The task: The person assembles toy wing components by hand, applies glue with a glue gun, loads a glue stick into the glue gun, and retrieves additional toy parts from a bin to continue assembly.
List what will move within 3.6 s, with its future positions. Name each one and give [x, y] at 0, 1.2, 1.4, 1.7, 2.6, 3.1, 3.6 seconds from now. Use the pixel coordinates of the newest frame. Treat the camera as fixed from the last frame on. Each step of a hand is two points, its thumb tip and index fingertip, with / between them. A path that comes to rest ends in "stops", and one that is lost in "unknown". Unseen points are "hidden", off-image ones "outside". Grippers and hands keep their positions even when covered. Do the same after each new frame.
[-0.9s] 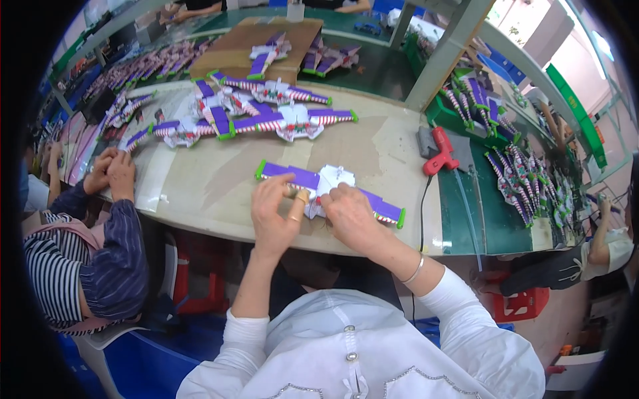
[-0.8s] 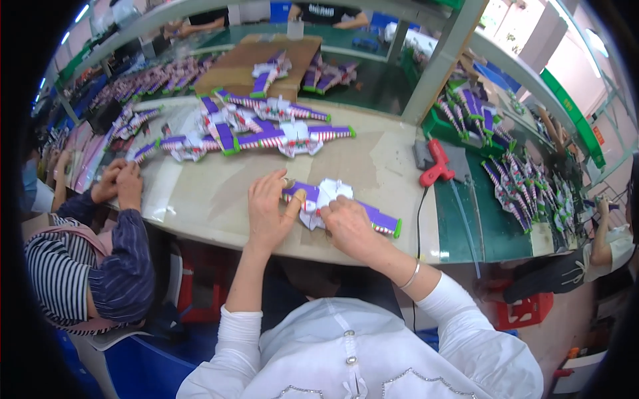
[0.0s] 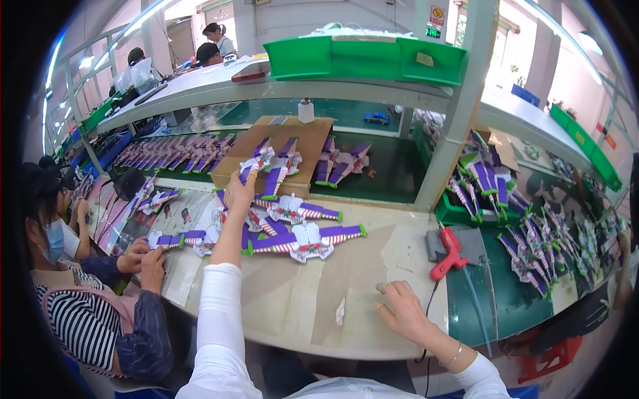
bunch of purple and white toy wings: [306, 240] [315, 244] [323, 247] [324, 206] [319, 258] [350, 280] [356, 267]
pair of purple and white toy wings: [222, 221] [222, 221] [222, 221] [226, 225] [249, 300] [299, 293] [312, 271]
left hand: [256, 173]/[238, 173] [272, 244]/[284, 249] [268, 257]/[277, 257] [234, 234]/[251, 231] [296, 299]/[302, 295] [307, 304]/[315, 296] [330, 291]/[318, 281]
right hand: [380, 304]/[381, 288] [347, 268]/[343, 236] [350, 277]/[353, 243] [330, 253]/[340, 230] [325, 302]/[338, 285] [322, 315]/[326, 305] [335, 306]/[333, 293]

